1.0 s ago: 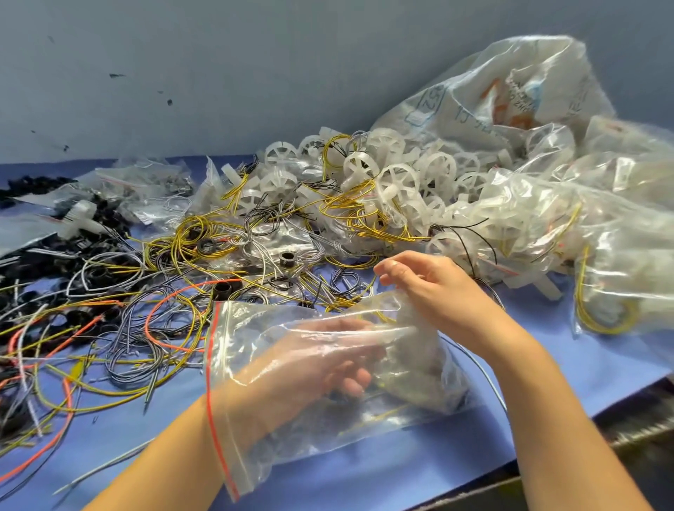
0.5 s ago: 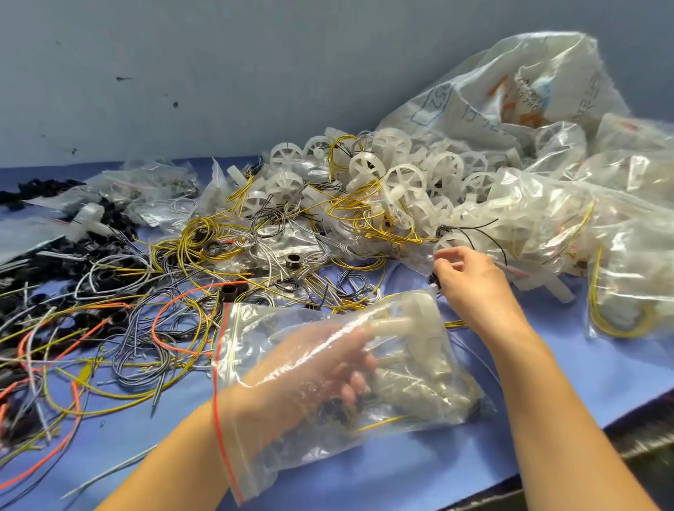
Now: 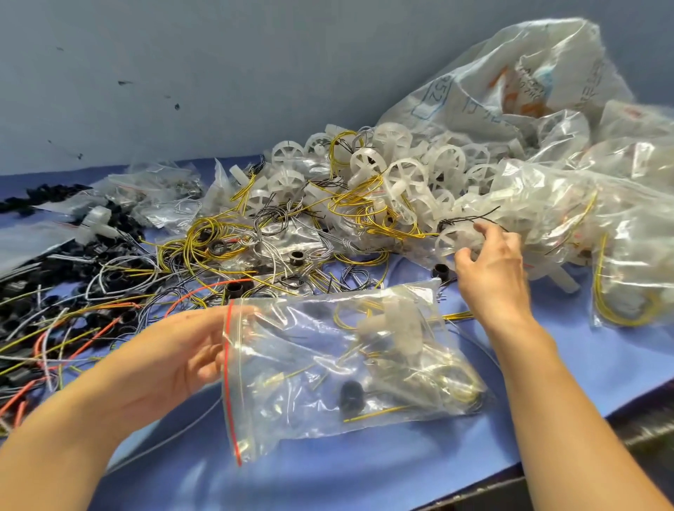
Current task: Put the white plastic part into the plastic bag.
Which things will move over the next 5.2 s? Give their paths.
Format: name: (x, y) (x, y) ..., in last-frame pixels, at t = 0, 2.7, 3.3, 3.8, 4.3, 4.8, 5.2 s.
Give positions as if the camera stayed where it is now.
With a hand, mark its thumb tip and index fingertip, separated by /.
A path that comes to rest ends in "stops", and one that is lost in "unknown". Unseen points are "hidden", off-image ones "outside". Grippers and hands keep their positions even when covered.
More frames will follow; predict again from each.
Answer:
clear zip bag with red strip: (350, 369) (330, 365) (353, 361) (354, 360) (352, 357) (348, 351) (285, 283)
white plastic wheel part: (398, 327) hidden (359, 324) (372, 319) (408, 319) (405, 317) (362, 301)
left hand: (232, 307)/(247, 309) (323, 320)/(332, 338) (338, 332)/(349, 342) (348, 335)/(355, 329) (281, 337)/(288, 314) (260, 302)/(281, 300) (249, 188)/(271, 181)
right hand: (468, 248)/(478, 224) (304, 284)/(265, 265) (402, 284)/(389, 270) (408, 278)/(390, 263) (262, 372)/(265, 356) (267, 420)/(258, 343) (264, 299)/(270, 290)

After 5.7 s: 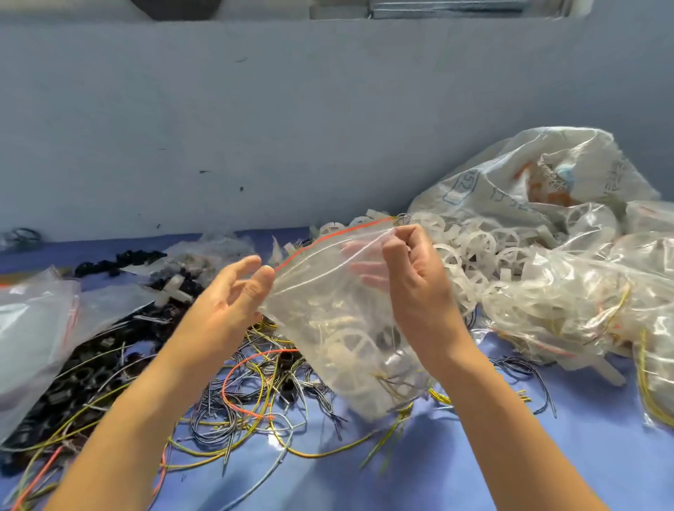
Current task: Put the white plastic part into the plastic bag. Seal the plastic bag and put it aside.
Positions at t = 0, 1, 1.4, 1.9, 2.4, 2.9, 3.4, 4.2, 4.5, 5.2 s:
clear zip bag with red strip: (348, 316) (328, 322) (362, 376) (361, 350) (353, 389) (349, 384) (349, 385) (349, 392) (348, 393) (342, 395)
white plastic wheel part: (353, 358) (307, 368) (350, 408) (345, 423) (341, 425) (338, 414) (333, 412) (329, 416) (329, 420) (328, 426)
left hand: (274, 272)/(271, 257) (270, 257)/(286, 281) (291, 275)/(305, 289) (261, 247)/(277, 258) (282, 295)/(294, 303) (271, 287)/(282, 287) (293, 282)/(305, 281) (305, 293)/(311, 287) (300, 297)/(304, 293) (321, 295)/(324, 297)
right hand: (383, 235)/(373, 245) (397, 264)/(380, 271) (435, 260)/(417, 283) (462, 236)/(436, 256) (385, 277)/(369, 290) (388, 264)/(374, 266) (330, 247)/(328, 236) (325, 292)/(323, 293) (333, 291)/(329, 292) (343, 290)/(341, 292)

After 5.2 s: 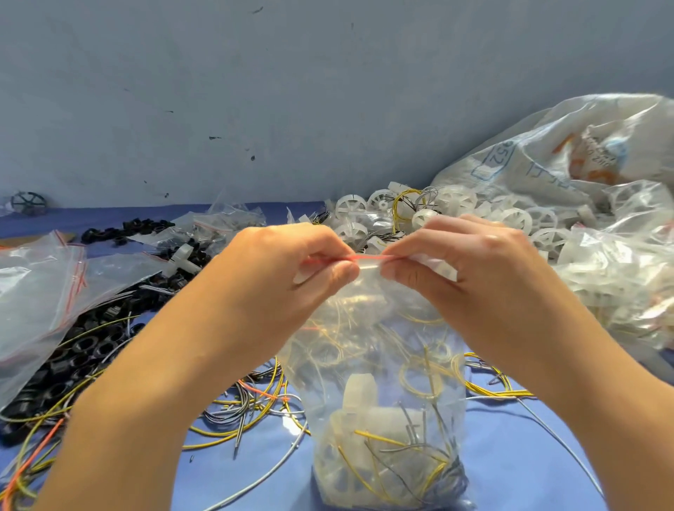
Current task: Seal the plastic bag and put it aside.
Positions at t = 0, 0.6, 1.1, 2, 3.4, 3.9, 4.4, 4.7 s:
clear zip bag with red strip: (381, 385) (377, 381) (379, 371) (388, 366) outside outside outside outside
white plastic wheel part: (364, 419) (364, 420) (364, 413) (369, 412) outside outside hidden hidden
left hand: (358, 265)/(360, 268) (384, 252)/(384, 258) (401, 235)/(401, 252) (362, 252)/(353, 277) unknown
right hand: (384, 261)/(379, 264) (395, 250)/(385, 251) (392, 234)/(386, 242) (426, 221)/(422, 235) outside outside outside outside

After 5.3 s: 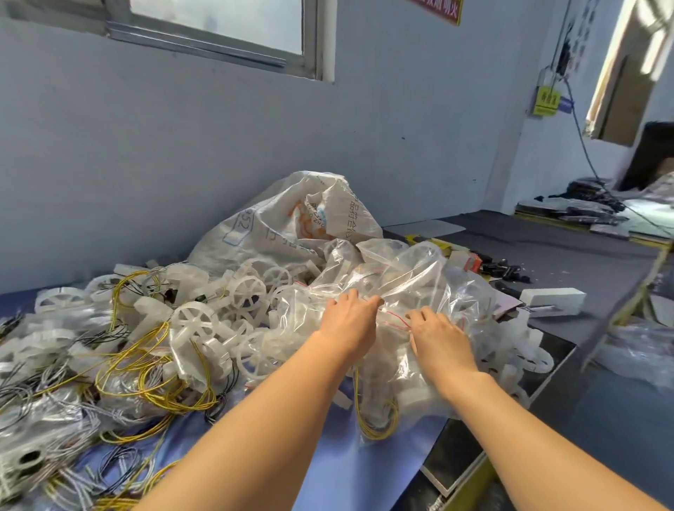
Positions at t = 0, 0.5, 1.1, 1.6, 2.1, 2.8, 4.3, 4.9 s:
clear zip bag with red strip: (398, 284) (407, 286) (405, 267) (340, 330) (186, 397) (77, 453) (114, 461) (315, 262)
white plastic wheel part: hidden hidden hidden (302, 401) (176, 446) outside outside hidden
left hand: (365, 312)/(378, 295) (371, 309)/(383, 311) (390, 218)/(398, 220) (306, 200)/(314, 170) (150, 292)/(165, 291) (12, 322)/(11, 324) (41, 352)/(56, 362) (320, 152)/(334, 160)
right hand: (420, 334)/(409, 316) (424, 325)/(416, 310) (431, 249)/(430, 256) (339, 205)/(334, 197) (180, 308)/(179, 305) (119, 337)/(119, 333) (185, 297)/(185, 298) (419, 190)/(418, 197)

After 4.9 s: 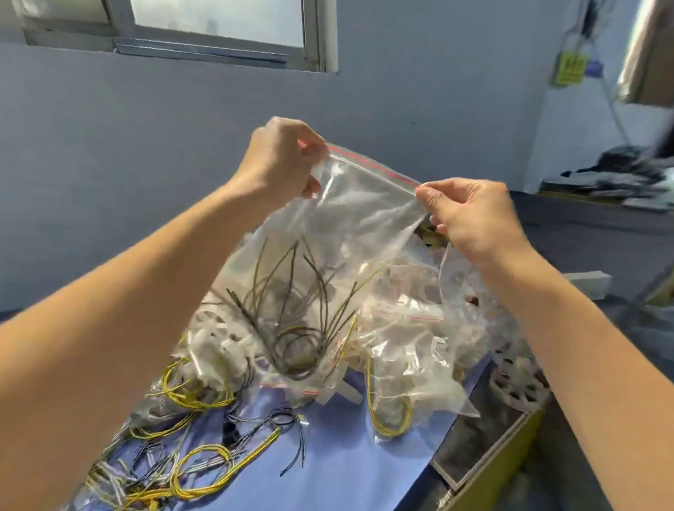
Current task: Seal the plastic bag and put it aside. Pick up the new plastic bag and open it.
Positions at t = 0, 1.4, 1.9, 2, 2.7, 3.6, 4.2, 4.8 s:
empty clear zip bag with red strip: hidden hidden hidden hidden outside outside outside (76, 479)
left hand: (315, 154)/(328, 162) (9, 366)/(25, 361) outside outside outside outside outside outside
right hand: (415, 185)/(414, 193) (96, 360)/(99, 340) outside outside outside outside (127, 465)/(123, 449) (183, 403)/(177, 398)

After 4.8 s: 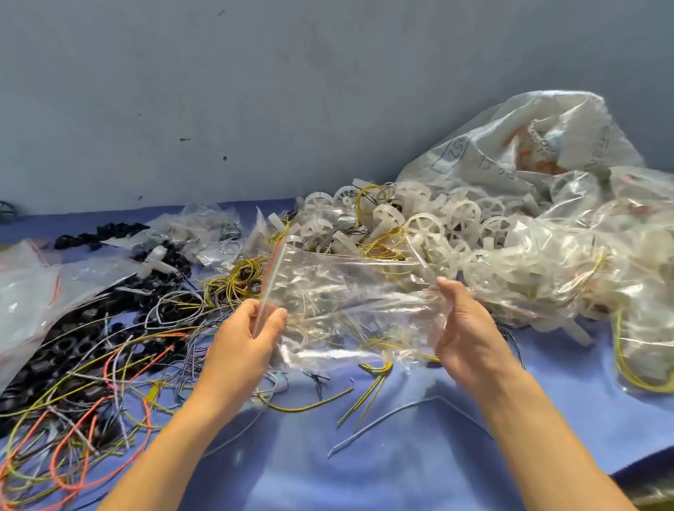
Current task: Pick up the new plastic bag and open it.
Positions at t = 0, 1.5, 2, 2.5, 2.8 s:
empty clear zip bag with red strip: (353, 308) (307, 281) (388, 359) (411, 366) (413, 367)
left hand: (282, 309)/(280, 321) (229, 296)/(232, 311) (322, 361)/(312, 384) (305, 358)/(314, 356) (318, 352)/(324, 364)
right hand: (432, 280)/(415, 278) (408, 311)/(395, 309) (471, 330)/(478, 325) (338, 348)/(331, 331) (319, 355)/(320, 345)

